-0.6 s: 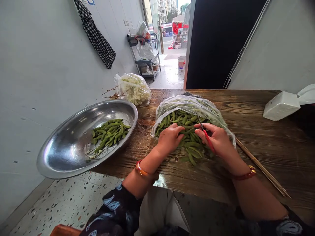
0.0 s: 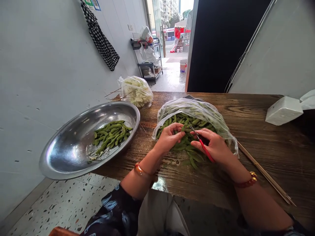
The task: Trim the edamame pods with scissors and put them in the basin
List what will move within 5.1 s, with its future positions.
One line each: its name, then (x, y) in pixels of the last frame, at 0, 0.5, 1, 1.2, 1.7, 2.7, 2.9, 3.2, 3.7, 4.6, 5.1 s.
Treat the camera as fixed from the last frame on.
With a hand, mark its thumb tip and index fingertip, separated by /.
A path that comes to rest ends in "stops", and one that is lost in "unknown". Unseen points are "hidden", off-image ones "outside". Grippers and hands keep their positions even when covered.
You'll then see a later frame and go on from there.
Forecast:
red-handled scissors: (202, 143) (197, 145) (197, 147) (196, 146) (201, 144) (206, 141) (208, 140) (207, 140) (201, 144) (196, 144) (196, 147)
green edamame pod: (186, 130) (186, 136) (186, 135) (186, 134) (185, 129) (173, 130) hidden hidden hidden hidden hidden
left hand: (188, 133)/(185, 130) (193, 136)/(191, 138) (191, 138)/(189, 142) (191, 138)/(189, 141) (183, 128)/(179, 128) (176, 123)/(173, 128) (187, 131)/(185, 133) (190, 147)/(194, 145) (185, 129)/(184, 132) (192, 136)/(190, 139) (192, 137)/(188, 141)
right hand: (191, 142)/(190, 134) (188, 146)/(189, 137) (188, 146)/(189, 142) (188, 146)/(190, 145) (190, 142)/(190, 136) (195, 136)/(194, 133) (197, 135)/(196, 132) (196, 136)/(195, 132) (190, 142)/(190, 136) (188, 145)/(187, 138) (188, 145)/(189, 144)

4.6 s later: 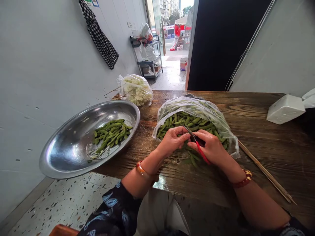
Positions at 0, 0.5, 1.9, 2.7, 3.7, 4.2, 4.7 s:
red-handled scissors: (197, 143) (197, 145) (199, 141) (205, 139) (201, 143) (198, 144) (197, 145)
left hand: (193, 135)/(191, 138) (193, 136)/(188, 139) (183, 126)/(179, 128) (179, 136)/(179, 136) (191, 137)/(190, 130) (191, 134)/(191, 137) (192, 136)/(191, 139)
right hand: (188, 144)/(188, 137) (189, 144)/(189, 142) (190, 140)/(190, 138) (194, 136)/(194, 133) (191, 140)/(191, 135) (188, 145)/(189, 137) (189, 145)/(190, 140)

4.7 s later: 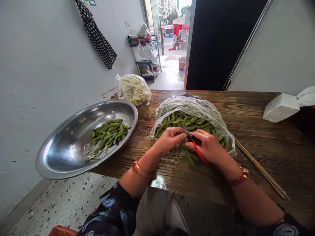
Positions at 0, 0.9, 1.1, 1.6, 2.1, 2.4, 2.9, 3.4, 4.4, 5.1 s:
red-handled scissors: (194, 144) (199, 142) (199, 141) (197, 141) (195, 142) (202, 138) (203, 137) (198, 142) (195, 144) (198, 143)
green edamame pod: (184, 135) (180, 127) (177, 124) (187, 130) (182, 129) (170, 132) hidden hidden hidden hidden
left hand: (190, 135)/(188, 138) (181, 125)/(180, 126) (176, 122)/(173, 124) (187, 129)/(184, 131) (183, 126)/(180, 130) (175, 121)/(171, 128) (185, 142)/(183, 140) (186, 130)/(183, 129) (188, 134)/(186, 138) (180, 125)/(175, 126)
right hand: (186, 144)/(187, 139) (188, 139)/(189, 135) (188, 139)/(189, 135) (187, 140)/(188, 134) (186, 141)/(187, 139) (192, 135)/(192, 133) (193, 134)/(193, 131) (188, 141)/(188, 135) (186, 145)/(188, 143) (187, 141)/(188, 134)

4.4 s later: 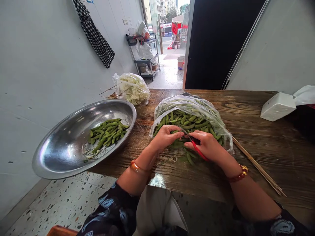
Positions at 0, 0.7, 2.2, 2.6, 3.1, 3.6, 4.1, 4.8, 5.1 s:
red-handled scissors: (193, 143) (196, 141) (202, 137) (201, 137) (196, 142) (194, 142) (193, 141) (195, 141) (196, 141)
green edamame pod: (182, 134) (177, 126) hidden hidden hidden hidden hidden hidden hidden
left hand: (186, 133)/(184, 137) (178, 124)/(173, 125) (178, 136)/(179, 136) (176, 139)/(175, 138) (186, 132)/(184, 131) (188, 135)/(186, 136) (184, 133)/(183, 133) (181, 127)/(178, 128) (183, 128)/(180, 131)
right hand: (185, 144)/(186, 142) (185, 139)/(186, 133) (191, 134)/(191, 130) (190, 134)/(190, 130) (186, 142)/(185, 134) (184, 143)/(186, 137) (185, 142)/(187, 140) (185, 140)/(185, 133) (185, 138)/(187, 135)

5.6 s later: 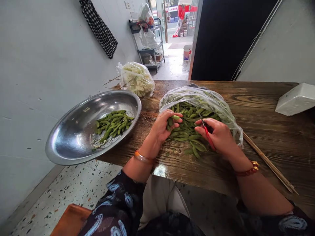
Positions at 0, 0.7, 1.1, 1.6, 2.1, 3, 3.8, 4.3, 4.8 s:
red-handled scissors: (206, 131) (207, 130) (206, 130) (201, 136) stops
green edamame pod: hidden hidden (179, 123) (185, 129) (189, 125) (187, 124) (191, 122) stops
left hand: (176, 114)/(173, 115) (176, 135)/(183, 133) (186, 124)/(182, 124) (191, 123)/(187, 124) (192, 124)/(190, 127) (190, 122)/(187, 123) (193, 125)/(187, 125) (192, 124)/(186, 123) (190, 121)/(185, 121)
right hand: (195, 128)/(196, 126) (197, 127)/(197, 124) (196, 128)/(196, 125) (191, 136)/(190, 129) (191, 135)/(191, 129) (191, 133)/(192, 130) (191, 132)/(192, 126) (191, 133)/(192, 125) (192, 132)/(192, 129)

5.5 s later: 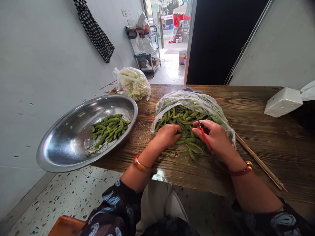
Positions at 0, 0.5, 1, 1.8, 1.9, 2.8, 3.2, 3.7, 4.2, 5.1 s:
red-handled scissors: (203, 132) (201, 133) (196, 137) (199, 136) (198, 137) (197, 138) (197, 136) (204, 132) (208, 132) (212, 127)
green edamame pod: hidden (176, 127) (184, 128) (180, 123) (180, 121) (185, 125) (179, 126) hidden hidden hidden
left hand: (179, 135)/(181, 135) (183, 131)/(181, 129) (189, 130)/(187, 130) (180, 120)/(175, 121) (179, 119)/(174, 120) (185, 124)/(181, 125) (181, 120)/(179, 125) (140, 112)/(140, 112) (138, 123)/(140, 125) (192, 141)/(188, 141)
right hand: (192, 129)/(193, 126) (191, 131)/(191, 127) (186, 139)/(187, 132) (188, 134)/(188, 129) (187, 135)/(188, 129) (187, 136)/(187, 131) (188, 132)/(190, 129) (196, 131)/(195, 126) (200, 128)/(198, 124) (204, 119)/(201, 117)

